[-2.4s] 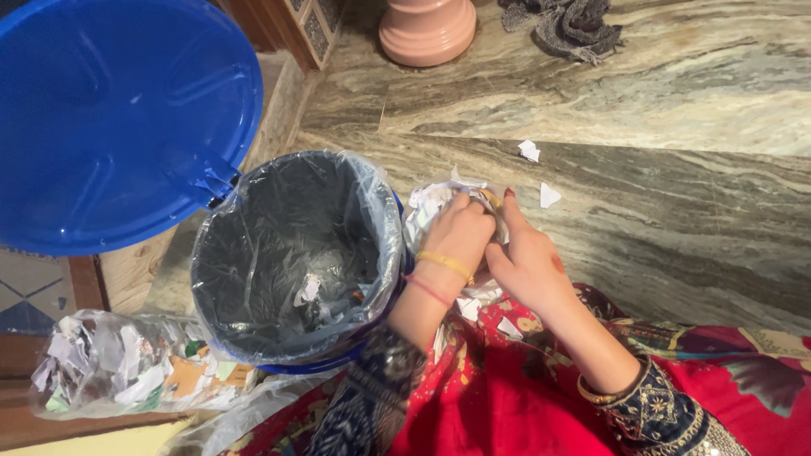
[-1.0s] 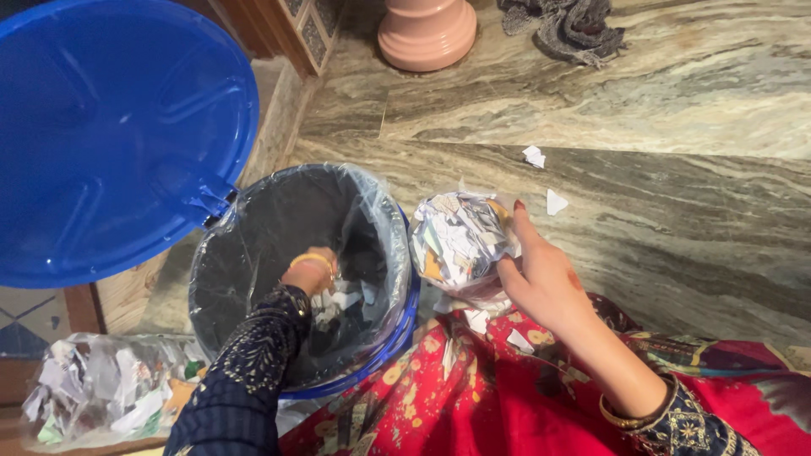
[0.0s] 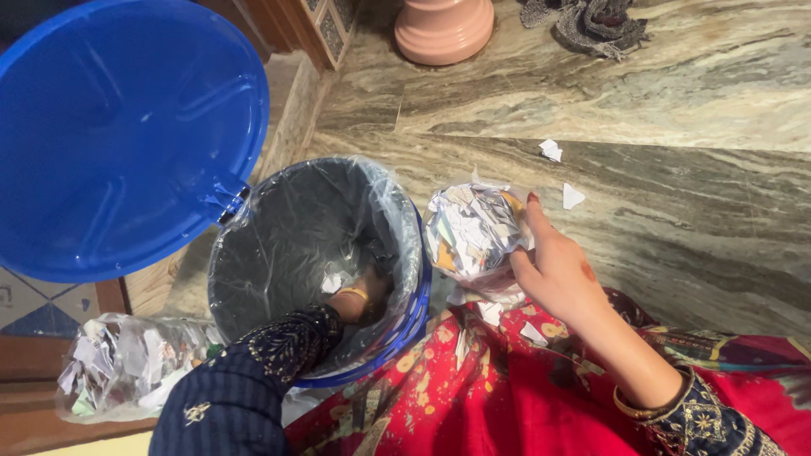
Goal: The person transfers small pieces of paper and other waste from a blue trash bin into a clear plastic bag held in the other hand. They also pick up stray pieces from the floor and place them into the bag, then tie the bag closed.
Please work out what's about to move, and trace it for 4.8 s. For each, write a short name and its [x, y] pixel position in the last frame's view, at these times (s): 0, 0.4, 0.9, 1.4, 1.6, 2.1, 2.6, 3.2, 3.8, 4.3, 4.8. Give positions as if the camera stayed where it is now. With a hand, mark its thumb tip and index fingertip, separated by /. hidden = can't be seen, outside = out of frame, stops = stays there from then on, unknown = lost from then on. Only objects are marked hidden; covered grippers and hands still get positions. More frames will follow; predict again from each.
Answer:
bunch of white paper scraps: hidden hidden hidden [366, 184] [473, 189] hidden hidden hidden hidden hidden hidden
left hand: [383, 297]/[390, 284] [385, 294]/[388, 273] [371, 283]/[368, 275] [369, 201]/[366, 184] [476, 207]/[479, 190] [424, 193]/[419, 182] [330, 296]/[332, 281] [336, 214]/[337, 210] [479, 194]/[470, 180] [376, 311]/[375, 300] [347, 266]/[344, 261]

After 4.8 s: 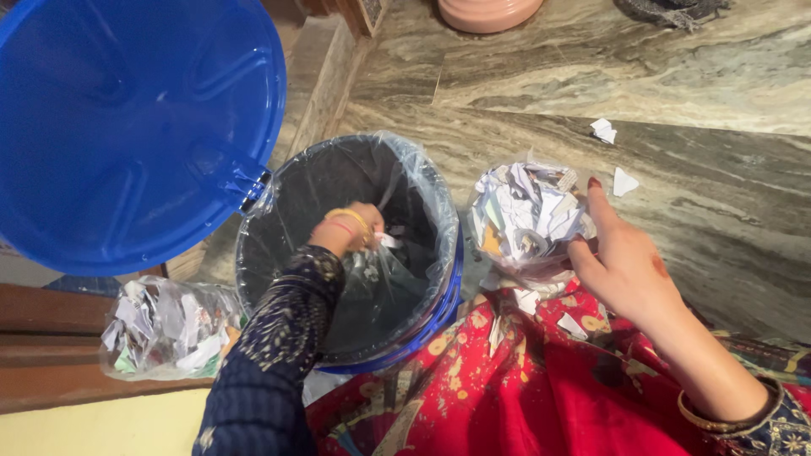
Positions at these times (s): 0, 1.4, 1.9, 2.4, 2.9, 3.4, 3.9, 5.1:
left hand: [375, 246]/[372, 241] [371, 186]/[364, 202] [424, 109]/[410, 147] [564, 137]/[544, 139] [390, 272]/[394, 262] [406, 256]/[404, 249] [399, 269]/[398, 271] [356, 234]/[358, 238]
right hand: [577, 244]/[598, 180] [577, 243]/[596, 179] [576, 241]/[594, 182] [578, 240]/[599, 179] [578, 237]/[598, 177] [577, 236]/[597, 177] [582, 237]/[603, 179] [589, 233]/[608, 171]

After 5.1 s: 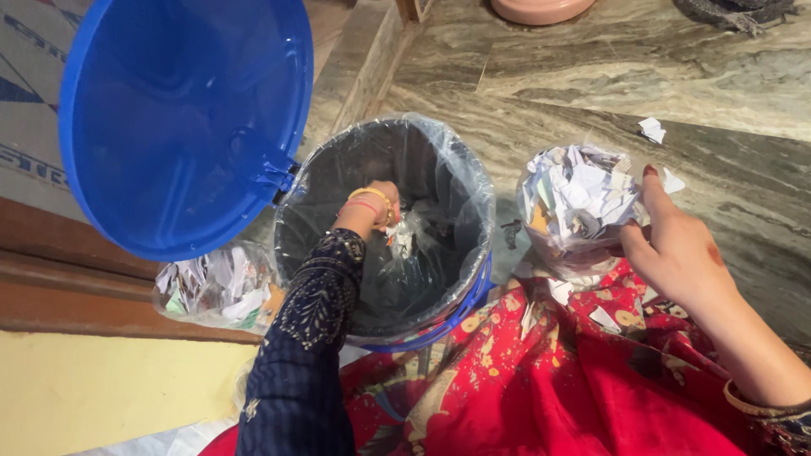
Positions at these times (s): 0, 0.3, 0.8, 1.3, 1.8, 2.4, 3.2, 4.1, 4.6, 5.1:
clear plastic bag of paper scraps: [579, 212] [580, 210] [581, 212] [578, 209] [580, 210] [572, 216] [580, 206] [580, 207] [569, 217] [564, 221]
blue trash bin with lid: [383, 232] [383, 232] [383, 232] [383, 232] [383, 232] [400, 218] [391, 228] stops
left hand: [388, 216]/[389, 220] [408, 244]/[405, 234] [404, 218]/[400, 209] [523, 181]/[506, 167] [532, 189]/[511, 157] [488, 258]/[472, 193] [470, 226]/[477, 222] [426, 212]/[426, 209] [401, 202]/[403, 196] [505, 161]/[507, 142]
right hand: [629, 231]/[655, 169] [631, 230]/[654, 170] [632, 233]/[655, 173] [625, 231]/[647, 169] [623, 231]/[652, 168] [614, 231]/[645, 169] [627, 227]/[658, 162] [629, 235]/[657, 172] [613, 240]/[643, 172] [607, 237]/[636, 174]

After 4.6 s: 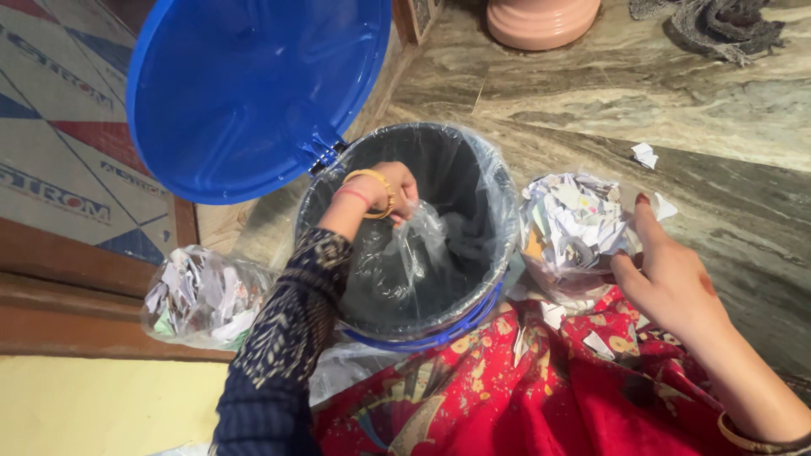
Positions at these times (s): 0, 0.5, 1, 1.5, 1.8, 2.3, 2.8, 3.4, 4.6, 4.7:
clear plastic bag of paper scraps: [577, 236] [620, 286] [676, 297] [698, 317] [671, 304] [676, 361] outside stops
translucent plastic bin liner: [409, 232] [408, 240] [408, 240] [408, 240] [408, 240] [408, 240] [407, 243] [407, 246] [441, 268] [441, 267]
left hand: [406, 217]/[408, 211] [521, 178]/[523, 160] [575, 217]/[575, 216] [593, 214]/[593, 210] [557, 236]/[554, 228] [368, 233]/[323, 184] [333, 251]/[292, 221] [322, 254]/[295, 259] [394, 242]/[394, 237] [387, 237]/[386, 232]
right hand: [619, 260]/[646, 196] [613, 256]/[640, 197] [618, 253]/[645, 197] [627, 248]/[640, 200] [632, 249]/[647, 199] [623, 245]/[676, 192] [647, 250]/[658, 204] [610, 248]/[642, 193] [523, 216]/[532, 207] [531, 214]/[532, 205]

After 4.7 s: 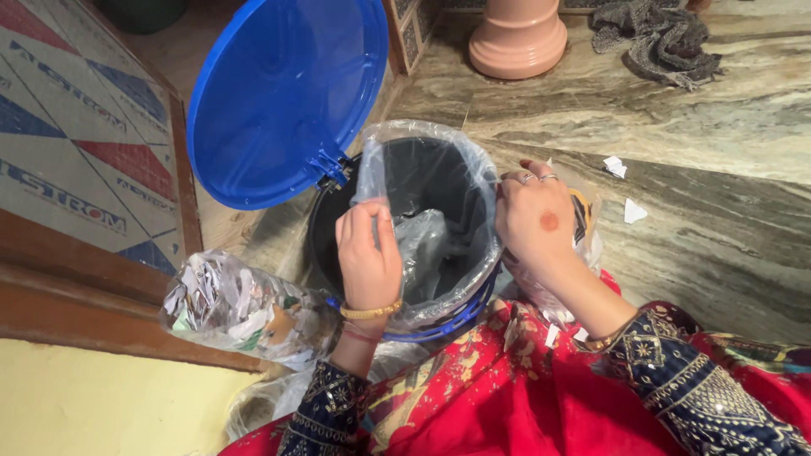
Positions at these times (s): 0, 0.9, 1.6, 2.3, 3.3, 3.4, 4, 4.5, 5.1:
clear plastic bag of paper scraps: [560, 253] [560, 253] [560, 253] [560, 253] [575, 238] [578, 239] [593, 214] [596, 228] [595, 232]
translucent plastic bin liner: [427, 223] [421, 208] [400, 206] [427, 208] [563, 179] [561, 192] [535, 194] [572, 206] [578, 207]
left hand: [385, 212]/[384, 210] [424, 222]/[392, 178] [391, 212]/[368, 182] [437, 231]/[387, 181] [552, 213]/[515, 151] [540, 224]/[523, 162] [556, 209]/[554, 193] [570, 207]/[564, 186] [560, 231]/[572, 199]
right hand: [503, 195]/[503, 189] [456, 226]/[439, 193] [424, 246]/[436, 164] [477, 191]/[486, 155] [584, 199]/[593, 211] [589, 194]/[592, 205] [583, 193]/[583, 200] [605, 207]/[598, 210] [605, 219]/[601, 212]

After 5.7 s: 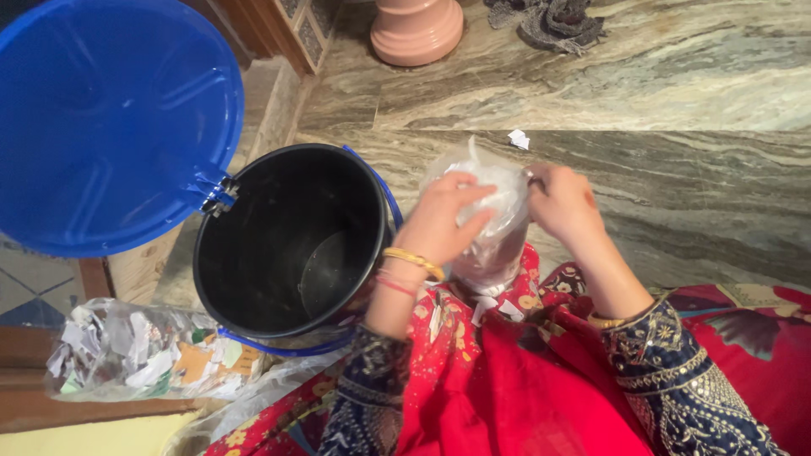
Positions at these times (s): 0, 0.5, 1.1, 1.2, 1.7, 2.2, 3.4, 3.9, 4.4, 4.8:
clear plastic bag of paper scraps: [485, 228] [554, 180] [567, 184] [568, 186] [563, 186] [562, 185] [566, 186] [571, 182] [626, 158] [617, 165]
translucent plastic bin liner: [488, 190] [568, 139] [581, 145] [581, 147] [576, 149] [573, 151] [576, 151] [585, 146] [644, 124] [638, 132]
left hand: [488, 211]/[494, 183] [510, 283]/[496, 254] [475, 258]/[476, 250] [471, 284]/[469, 271] [482, 269]/[489, 258] [444, 309]/[447, 295] [547, 284]/[556, 267] [506, 255]/[510, 240] [515, 230]/[516, 228] [532, 203]/[541, 180]
right hand: [536, 184]/[525, 174] [628, 128]/[616, 117] [640, 136]/[627, 126] [638, 131]/[626, 128] [635, 128]/[623, 129] [627, 135]/[614, 129] [634, 137]/[621, 131] [644, 131]/[630, 126] [708, 139]/[702, 135] [697, 142]/[692, 129]

